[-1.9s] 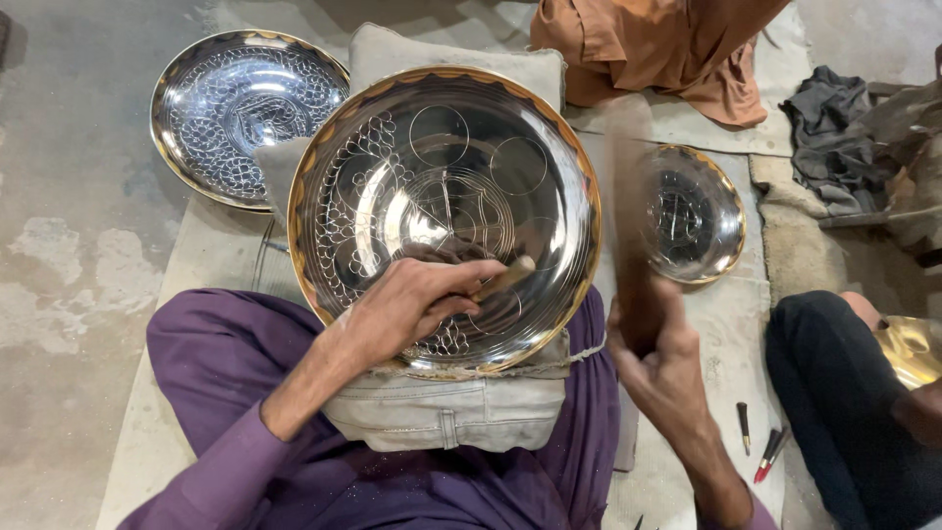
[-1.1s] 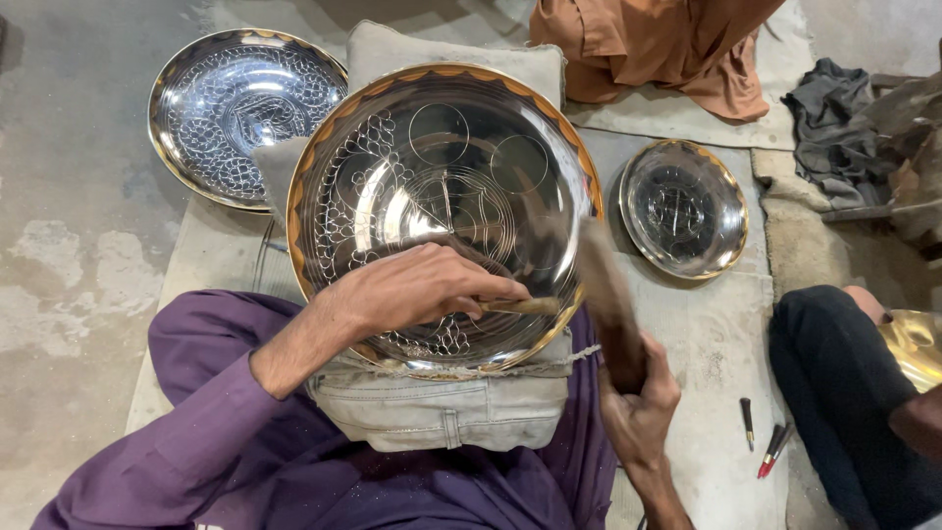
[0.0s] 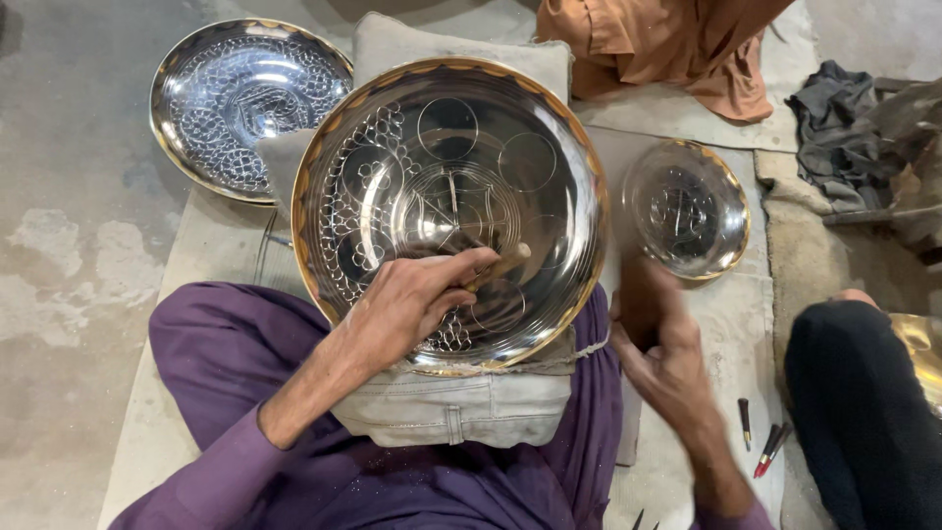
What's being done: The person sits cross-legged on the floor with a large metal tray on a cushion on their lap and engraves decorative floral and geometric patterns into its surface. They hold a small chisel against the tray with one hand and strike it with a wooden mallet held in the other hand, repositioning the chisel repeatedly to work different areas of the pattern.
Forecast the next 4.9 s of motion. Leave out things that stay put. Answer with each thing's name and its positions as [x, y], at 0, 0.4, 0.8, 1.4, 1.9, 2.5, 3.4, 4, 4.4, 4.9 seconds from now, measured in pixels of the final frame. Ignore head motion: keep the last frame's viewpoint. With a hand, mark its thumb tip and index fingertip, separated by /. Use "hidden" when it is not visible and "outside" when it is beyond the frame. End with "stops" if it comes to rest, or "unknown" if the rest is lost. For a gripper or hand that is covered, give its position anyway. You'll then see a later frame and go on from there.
long wooden mallet stick: [637, 272] [571, 203] [571, 230] [665, 217] [581, 287] [647, 253] [513, 200] [446, 125] [491, 194] [535, 201]
small wooden-handled chisel: [497, 268] [485, 263] [479, 264] [501, 253] [520, 294] [501, 261] [456, 244] [425, 250] [440, 245] [477, 248]
left hand: [470, 299]/[492, 248] [471, 298]/[482, 246] [463, 304]/[471, 255] [476, 289]/[504, 236] [474, 303]/[526, 276] [473, 290]/[503, 242] [453, 274]/[444, 225] [451, 274]/[421, 244] [459, 271]/[436, 228] [465, 282]/[470, 225]
right hand: [614, 317]/[634, 260] [629, 288]/[630, 224] [612, 304]/[619, 234] [621, 330]/[666, 278] [601, 342]/[624, 321] [615, 318]/[637, 285] [618, 253]/[582, 192] [590, 212]/[552, 124] [593, 207]/[554, 157] [629, 256]/[618, 198]

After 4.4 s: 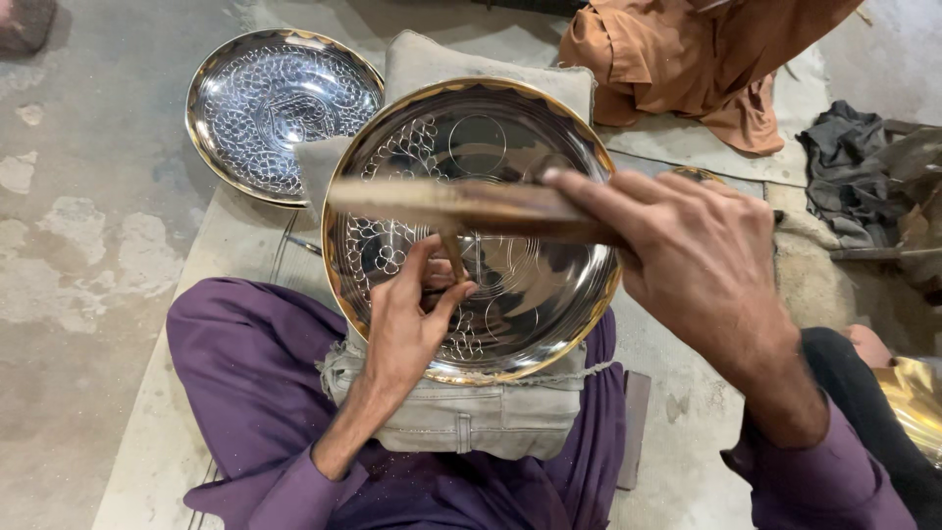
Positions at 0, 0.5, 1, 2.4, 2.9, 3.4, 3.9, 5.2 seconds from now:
long wooden mallet stick: [508, 209] [550, 218] [566, 234] [683, 312] [667, 227] [572, 227] [512, 148] [634, 202]
small wooden-handled chisel: [453, 256] [490, 260] [498, 266] [530, 297] [510, 269] [471, 254] [453, 257] [504, 265]
left hand: [470, 283]/[450, 239] [476, 293]/[484, 238] [478, 303]/[494, 247] [488, 313]/[532, 280] [485, 301]/[507, 250] [476, 288]/[471, 234] [475, 287]/[454, 243] [485, 301]/[500, 244]
right hand: [606, 228]/[571, 177] [639, 277]/[631, 220] [637, 300]/[639, 251] [615, 362]/[642, 332] [636, 321]/[677, 261] [646, 289]/[632, 217] [626, 227]/[612, 156] [642, 291]/[648, 230]

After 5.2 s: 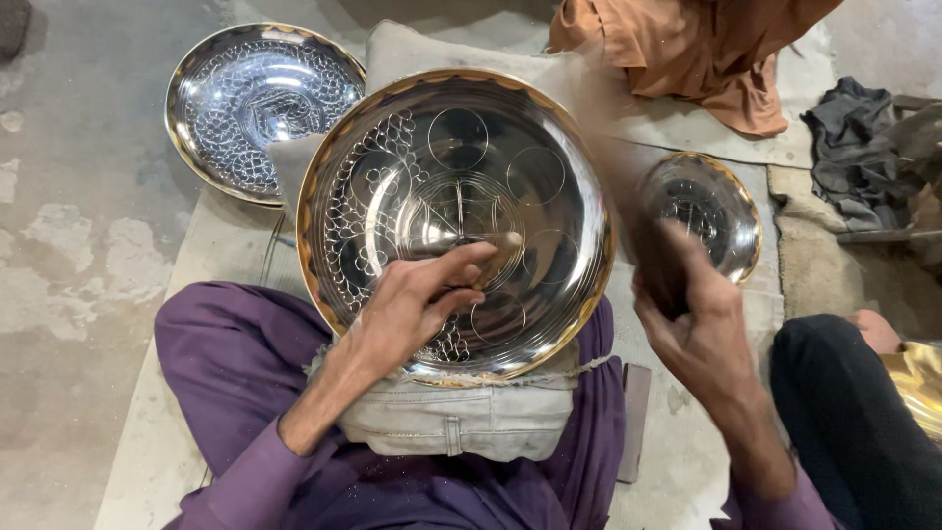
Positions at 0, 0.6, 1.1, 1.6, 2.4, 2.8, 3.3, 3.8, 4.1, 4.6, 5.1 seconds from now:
long wooden mallet stick: [630, 191] [603, 271] [637, 241] [579, 172] [599, 214] [601, 224] [618, 203] [736, 310] [670, 270] [605, 283] [589, 287]
small wooden-handled chisel: [497, 261] [516, 285] [445, 247] [457, 248] [486, 255] [434, 236] [263, 279] [456, 257] [490, 268] [511, 297] [502, 286]
left hand: [480, 297]/[492, 239] [484, 313]/[521, 265] [455, 285]/[446, 226] [459, 286]/[453, 228] [465, 287]/[484, 230] [437, 270]/[434, 220] [311, 309]/[247, 254] [454, 303]/[453, 231] [469, 301]/[490, 251] [476, 319]/[518, 279] [478, 312]/[506, 262]
right hand: [640, 283]/[644, 220] [638, 332]/[649, 282] [632, 321]/[667, 258] [643, 268]/[640, 191] [664, 288]/[661, 218] [647, 296]/[654, 236] [586, 291]/[611, 259] [573, 346]/[606, 331] [592, 350]/[610, 320] [611, 351]/[646, 306] [634, 346]/[643, 289]

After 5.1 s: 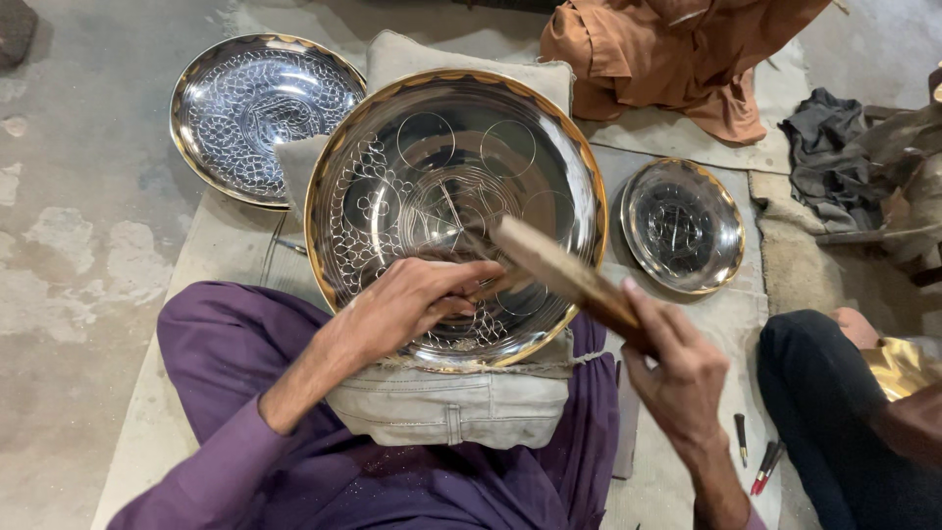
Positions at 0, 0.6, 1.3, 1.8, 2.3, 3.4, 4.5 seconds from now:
long wooden mallet stick: [581, 287] [527, 213] [554, 235] [680, 324] [706, 393] [643, 348] [572, 257]
small wooden-handled chisel: [497, 286] [438, 263] [472, 265] [476, 234] [492, 256] [519, 312] [499, 269]
left hand: [475, 312]/[502, 262] [458, 297]/[434, 247] [465, 304]/[471, 251] [464, 278]/[480, 225] [471, 292]/[494, 240] [485, 311]/[532, 292] [469, 294]/[499, 246]
right hand: [627, 345]/[634, 288] [624, 266]/[590, 190] [633, 291]/[611, 226] [627, 384]/[644, 343] [628, 435]/[648, 409] [592, 364]/[613, 355] [614, 328]/[627, 283]

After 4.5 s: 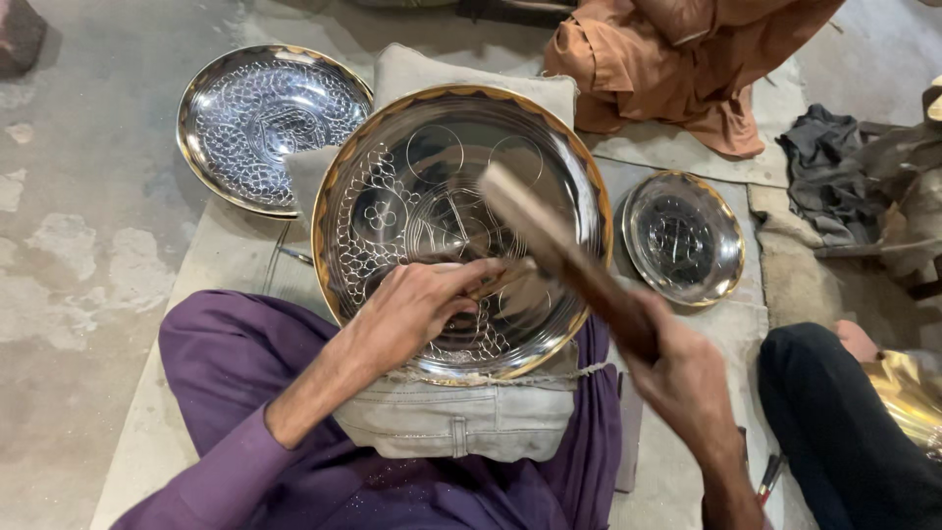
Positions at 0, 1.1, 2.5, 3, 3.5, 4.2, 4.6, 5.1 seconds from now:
long wooden mallet stick: [574, 268] [477, 203] [444, 177] [467, 168] [518, 193] [577, 267] [636, 265] [587, 290]
small wooden-handled chisel: [502, 280] [431, 268] [427, 274] [445, 265] [468, 263] [503, 291] [511, 294] [507, 303]
left hand: [472, 304]/[502, 256] [454, 300]/[424, 258] [456, 294]/[425, 273] [466, 296]/[443, 254] [470, 303]/[462, 252] [480, 324]/[506, 271] [482, 326]/[514, 270] [480, 330]/[515, 282]
right hand: [615, 340]/[628, 294] [581, 247]/[536, 175] [588, 238]/[538, 154] [582, 242]/[549, 171] [616, 259]/[599, 198] [641, 332]/[647, 286] [642, 341]/[670, 300] [620, 357]/[632, 314]

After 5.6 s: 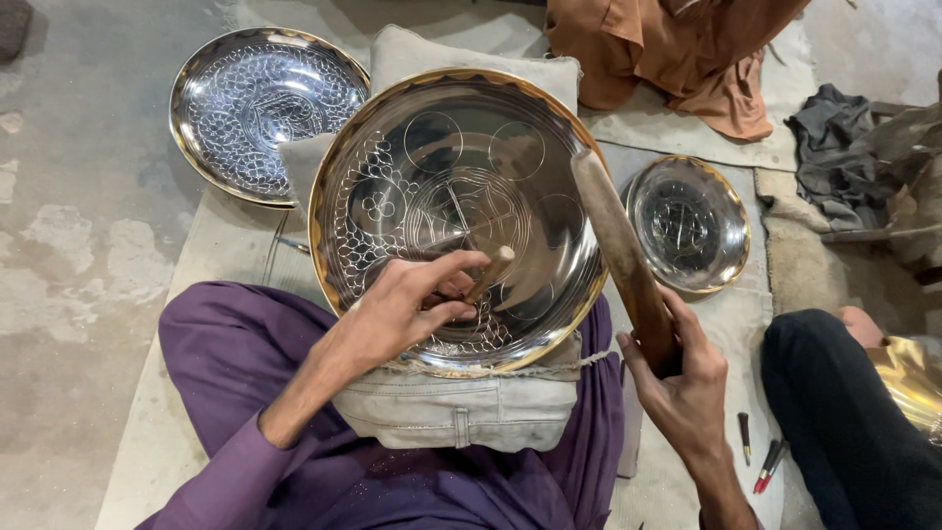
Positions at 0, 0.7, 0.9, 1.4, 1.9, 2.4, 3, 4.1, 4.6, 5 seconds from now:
long wooden mallet stick: [629, 265] [634, 267] [600, 272] [571, 216] [489, 211] [520, 225] [528, 234] [590, 253] [655, 333] [587, 326]
small wooden-handled chisel: [489, 275] [504, 289] [505, 290] [477, 271] [430, 270] [431, 270] [434, 281] [496, 282] [511, 309] [514, 316]
left hand: [469, 310]/[488, 259] [474, 317]/[505, 267] [469, 321]/[505, 267] [459, 306]/[471, 257] [447, 303]/[423, 260] [451, 299]/[425, 259] [454, 300]/[423, 263] [475, 317]/[492, 265] [475, 332]/[515, 292] [471, 326]/[518, 298]
right hand: [623, 339]/[657, 284] [630, 340]/[648, 273] [629, 340]/[640, 280] [622, 284]/[617, 219] [580, 231]/[525, 173] [588, 238]/[536, 188] [557, 246]/[520, 182] [629, 321]/[634, 266] [615, 368]/[635, 337] [603, 375]/[617, 350]

